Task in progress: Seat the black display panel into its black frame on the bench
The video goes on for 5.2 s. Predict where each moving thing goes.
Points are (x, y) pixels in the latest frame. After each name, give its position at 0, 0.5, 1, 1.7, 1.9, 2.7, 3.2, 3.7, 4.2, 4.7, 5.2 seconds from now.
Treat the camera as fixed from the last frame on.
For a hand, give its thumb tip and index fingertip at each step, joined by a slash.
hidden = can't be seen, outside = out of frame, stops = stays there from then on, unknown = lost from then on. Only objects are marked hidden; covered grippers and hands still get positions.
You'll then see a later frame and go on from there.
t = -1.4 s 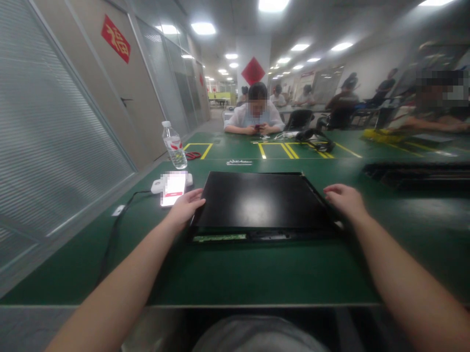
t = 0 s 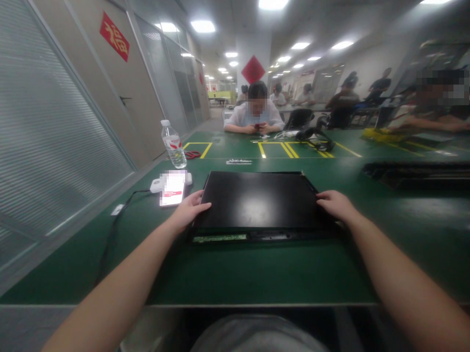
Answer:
black display panel: (259, 198) (260, 198) (261, 201) (260, 202) (260, 202) (261, 201) (259, 201) (259, 204) (258, 210) (259, 208) (259, 206)
left hand: (215, 205)/(211, 192) (215, 203)/(211, 191) (213, 209)/(209, 198) (212, 210)/(208, 201) (212, 209)/(209, 202) (213, 207)/(209, 200) (211, 206)/(207, 198) (208, 206)/(207, 201) (201, 209)/(202, 203) (202, 207)/(203, 202) (205, 207)/(206, 202)
right hand: (318, 202)/(314, 199) (327, 208)/(315, 198) (326, 207)/(314, 197) (324, 208)/(314, 197) (325, 207)/(314, 197) (325, 208)/(314, 197) (326, 207)/(314, 198) (327, 207)/(317, 200) (328, 207)/(317, 205) (326, 210)/(319, 208) (325, 206)/(318, 203)

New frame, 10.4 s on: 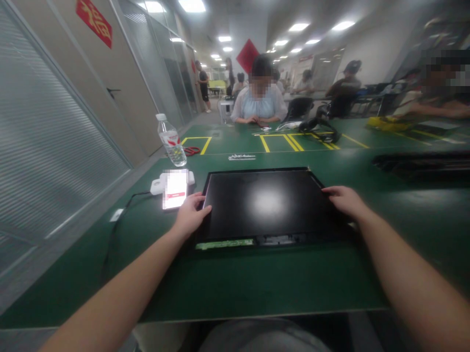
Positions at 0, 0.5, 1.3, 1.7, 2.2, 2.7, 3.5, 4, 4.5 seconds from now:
left hand: (210, 206)/(208, 201) (210, 206)/(208, 200) (209, 207)/(208, 201) (208, 207)/(209, 201) (208, 206)/(208, 201) (209, 207)/(209, 201) (219, 235)/(230, 215) (214, 238)/(228, 218) (214, 238)/(227, 218)

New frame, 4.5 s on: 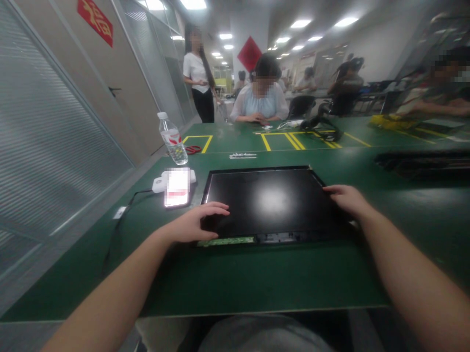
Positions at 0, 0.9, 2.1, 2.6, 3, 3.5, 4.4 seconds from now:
left hand: (215, 236)/(228, 216) (216, 235)/(229, 217) (218, 216)/(222, 204) (209, 206)/(207, 199) (207, 205)/(208, 203) (204, 198)/(204, 189) (216, 204)/(210, 189)

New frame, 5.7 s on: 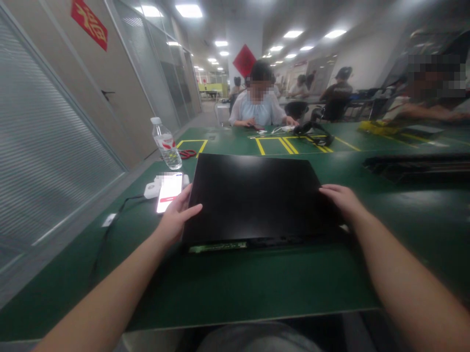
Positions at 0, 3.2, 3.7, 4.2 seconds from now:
black display panel: (257, 196) (344, 178) (337, 169) (279, 189)
left hand: (207, 205)/(201, 182) (208, 201)/(210, 196) (205, 197)/(205, 190) (197, 191)/(209, 190)
right hand: (318, 189)/(318, 189) (370, 194)/(378, 189) (372, 180)/(375, 176) unknown

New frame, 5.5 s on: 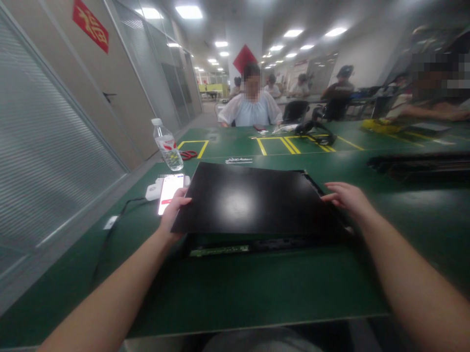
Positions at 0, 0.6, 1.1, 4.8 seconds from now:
left hand: (191, 200)/(189, 193) (195, 199)/(194, 192) (200, 200)/(199, 193) (203, 205)/(206, 191)

